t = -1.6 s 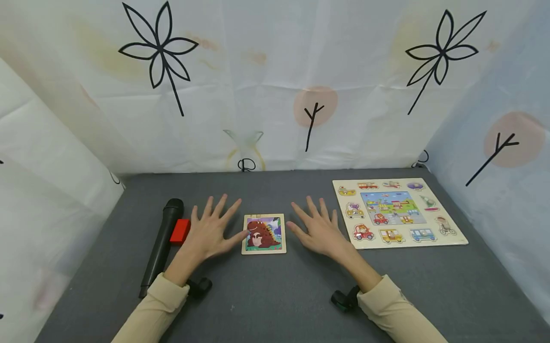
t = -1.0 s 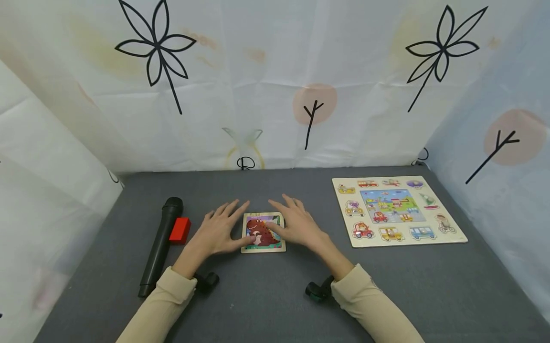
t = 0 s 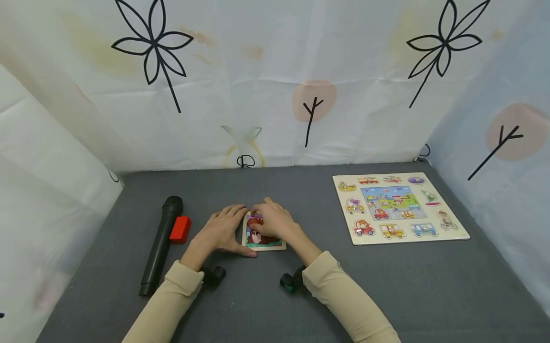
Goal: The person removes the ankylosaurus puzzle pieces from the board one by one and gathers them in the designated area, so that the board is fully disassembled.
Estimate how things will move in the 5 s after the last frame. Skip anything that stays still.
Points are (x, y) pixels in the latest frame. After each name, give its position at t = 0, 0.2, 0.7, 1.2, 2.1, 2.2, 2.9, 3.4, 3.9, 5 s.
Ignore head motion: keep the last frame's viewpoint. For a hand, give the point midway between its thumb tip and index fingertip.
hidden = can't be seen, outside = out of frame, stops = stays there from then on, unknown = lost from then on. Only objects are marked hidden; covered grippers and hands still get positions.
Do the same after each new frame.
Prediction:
purple and red corner puzzle piece: (253, 220) (254, 220) (253, 220) (254, 220) (254, 218) (255, 217) (271, 210) (287, 202) stops
right hand: (248, 221) (247, 222) (245, 222) (245, 223) (248, 220) (249, 219) (268, 210) (283, 203) (287, 201) (286, 199)

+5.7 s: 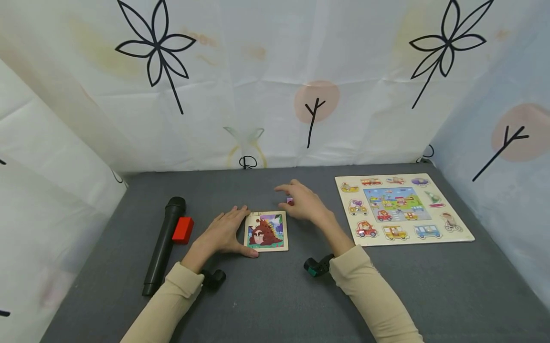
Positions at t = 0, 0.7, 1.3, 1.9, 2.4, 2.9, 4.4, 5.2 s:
right hand: (275, 198) (262, 209) (256, 224) (255, 226) (256, 227) (255, 226) (260, 219) (264, 214)

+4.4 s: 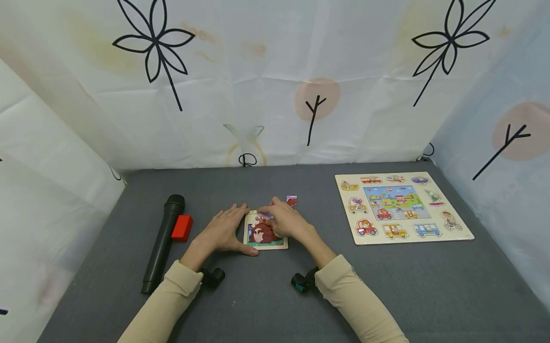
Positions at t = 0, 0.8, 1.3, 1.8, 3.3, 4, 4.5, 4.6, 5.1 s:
purple and brown edge puzzle piece: (266, 217) (269, 213) (291, 203) (307, 201) stops
right hand: (260, 217) (264, 212) (288, 201) (304, 200) (300, 199) (301, 200) (297, 198) (295, 199) (282, 205)

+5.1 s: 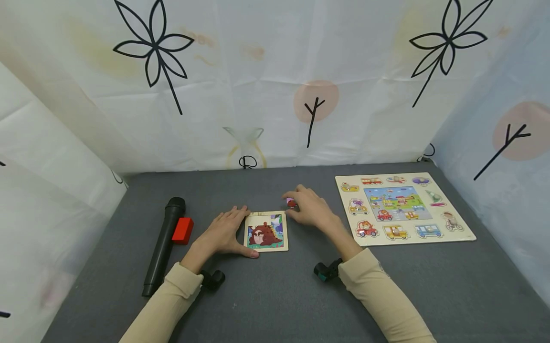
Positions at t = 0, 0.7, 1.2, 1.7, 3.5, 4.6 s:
purple, white and green corner puzzle piece: (277, 221) (276, 221) (277, 221) (276, 221) (277, 220) (316, 202)
right hand: (282, 207) (270, 224) (270, 226) (270, 226) (273, 220) (313, 199)

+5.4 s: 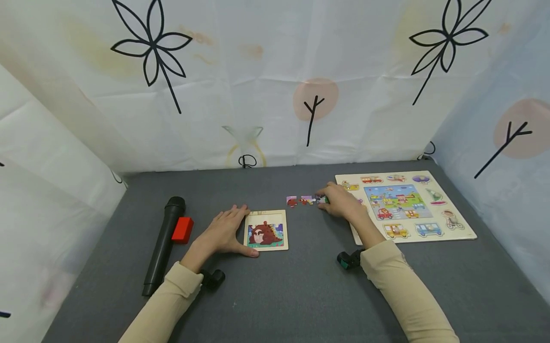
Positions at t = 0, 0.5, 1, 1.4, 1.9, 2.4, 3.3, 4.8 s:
right hand: (316, 200) (316, 200) (314, 198) (303, 199) (284, 206) (268, 214) (247, 234) (246, 234)

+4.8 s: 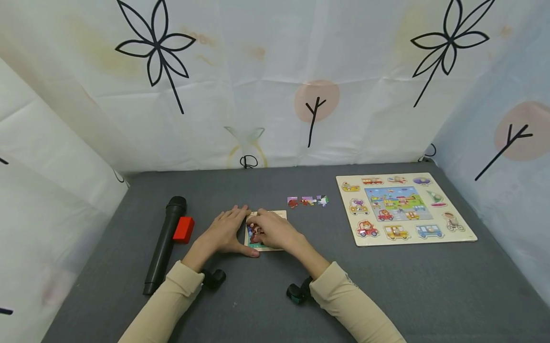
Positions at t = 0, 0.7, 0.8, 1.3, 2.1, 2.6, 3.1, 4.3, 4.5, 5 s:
dark red and blue edge puzzle piece: (255, 230) (255, 229) (255, 229) (267, 221) (292, 215) (294, 217) (294, 216) (294, 216) (292, 215) hidden
right hand: (247, 234) (249, 231) (249, 230) (261, 222) (287, 218) (289, 218) (289, 217) (287, 217) (282, 217) (257, 229)

